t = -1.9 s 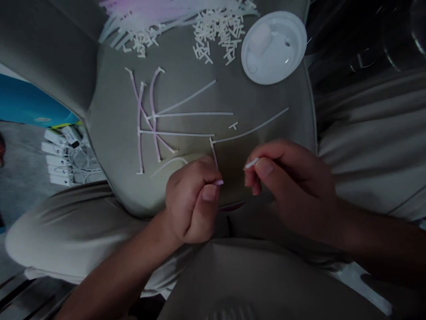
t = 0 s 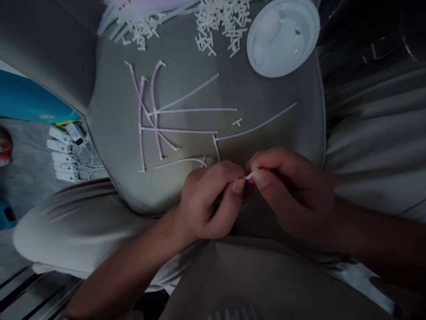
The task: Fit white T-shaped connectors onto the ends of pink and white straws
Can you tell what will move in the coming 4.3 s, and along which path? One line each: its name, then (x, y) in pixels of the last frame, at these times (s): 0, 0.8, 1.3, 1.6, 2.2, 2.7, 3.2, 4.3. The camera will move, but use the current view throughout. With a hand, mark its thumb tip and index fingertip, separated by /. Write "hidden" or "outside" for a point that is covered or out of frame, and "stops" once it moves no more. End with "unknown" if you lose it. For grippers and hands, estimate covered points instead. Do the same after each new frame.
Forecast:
white T-shaped connector: (252, 174) (250, 172) (250, 171) (249, 170) (247, 170) (247, 170) (247, 169) (241, 167)
left hand: (249, 184)/(251, 193) (246, 182)/(249, 196) (245, 182)/(249, 196) (245, 178)/(247, 196) (243, 179)/(245, 196) (242, 177)/(245, 195) (241, 177)/(243, 190) (236, 176)/(237, 187)
right hand: (249, 170)/(254, 187) (249, 166)/(256, 187) (248, 166)/(253, 186) (246, 167)/(253, 187) (246, 166)/(248, 186) (245, 168)/(253, 188) (243, 168)/(246, 186) (239, 169)/(243, 187)

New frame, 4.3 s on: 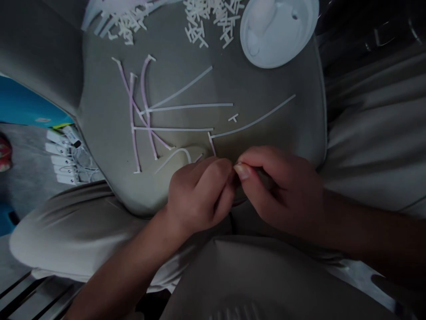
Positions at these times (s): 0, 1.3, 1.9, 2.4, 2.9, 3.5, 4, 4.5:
pink and white straw assembly: (186, 151) (184, 164) stops
right hand: (235, 167)/(239, 186) (236, 150)/(239, 172) (235, 157)/(240, 181) (238, 162)/(242, 184) stops

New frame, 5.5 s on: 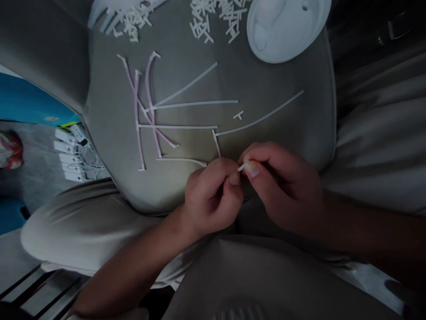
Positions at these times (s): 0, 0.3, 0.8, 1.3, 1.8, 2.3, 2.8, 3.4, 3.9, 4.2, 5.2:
pink and white straw assembly: (194, 161) (194, 160) (195, 160) (194, 158) (190, 155) (190, 156) (186, 156) (182, 161) (183, 161) (182, 161) (176, 162)
left hand: (240, 173)/(242, 188) (238, 169)/(243, 185) (236, 172)/(242, 189) (234, 175)/(238, 188) (233, 177)/(235, 194) (233, 176)/(237, 192) (241, 171)/(241, 181) (232, 171)/(238, 186) (232, 171)/(240, 184) (231, 170)/(239, 180) (245, 162)/(239, 170)
right hand: (243, 160)/(248, 181) (242, 163)/(247, 181) (241, 167)/(244, 184) (244, 169)/(246, 186) (241, 167)/(245, 189) (240, 168)/(238, 185) (245, 159)/(247, 178) (244, 160)/(246, 180) (245, 163)/(245, 182) (243, 161)/(247, 179) (245, 157)/(248, 179)

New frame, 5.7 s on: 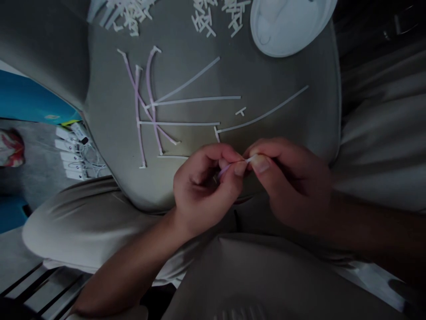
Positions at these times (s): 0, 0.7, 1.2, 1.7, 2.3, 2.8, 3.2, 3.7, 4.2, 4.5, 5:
pink and white straw assembly: (182, 157) (183, 157) (182, 157) (183, 157) (176, 157) (178, 158) (184, 159) (187, 162) (190, 164) stops
left hand: (256, 158)/(244, 167) (251, 164)/(251, 163) (243, 158)/(241, 165) (242, 162)/(241, 165) (234, 160)/(239, 171) (237, 163)/(237, 181) (237, 163)/(237, 182) (240, 164)/(240, 184) (243, 165)/(246, 179) (241, 159)/(250, 172) (240, 168)/(250, 179)
right hand: (249, 156)/(251, 177) (251, 154)/(253, 177) (250, 152)/(249, 172) (247, 155)/(250, 175) (244, 150)/(242, 169) (245, 152)/(243, 172) (244, 159)/(245, 178) (245, 159)/(244, 177) (246, 161)/(242, 177) (244, 159)/(238, 174) (249, 161)/(243, 182)

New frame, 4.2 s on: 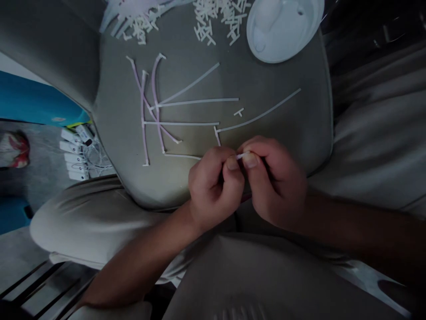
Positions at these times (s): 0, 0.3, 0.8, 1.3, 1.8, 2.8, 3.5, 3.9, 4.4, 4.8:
white T-shaped connector: (244, 155) (244, 153) (247, 154) (247, 154) (248, 159) (252, 163) (250, 165) (251, 161) (249, 157) (246, 161)
left hand: (240, 157)/(243, 172) (237, 152)/(246, 165) (237, 160)/(246, 171) (239, 157)/(242, 179) (243, 165)/(240, 195) (252, 164)/(237, 188) (248, 164)/(239, 191) (244, 165)/(242, 192) (235, 163)/(241, 181) (231, 161)/(235, 186)
right hand: (243, 155)/(239, 170) (241, 153)/(235, 167) (245, 155)/(240, 173) (245, 154)/(245, 175) (243, 156)/(252, 181) (246, 162)/(259, 186) (245, 162)/(256, 187) (248, 157)/(256, 182) (248, 153)/(252, 176) (243, 158)/(250, 178)

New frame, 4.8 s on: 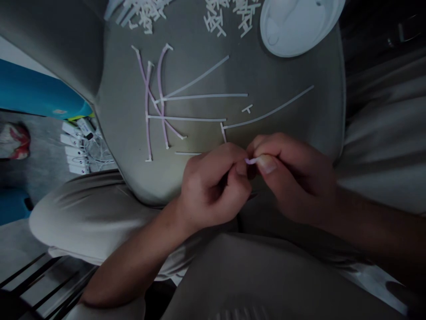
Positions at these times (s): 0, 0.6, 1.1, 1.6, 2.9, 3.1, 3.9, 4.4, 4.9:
left hand: (241, 160)/(244, 186) (247, 164)/(245, 189) (248, 160)/(247, 186) (250, 165)/(244, 188) (239, 163)/(235, 184) (238, 165)/(237, 184) (238, 167)/(241, 186) stops

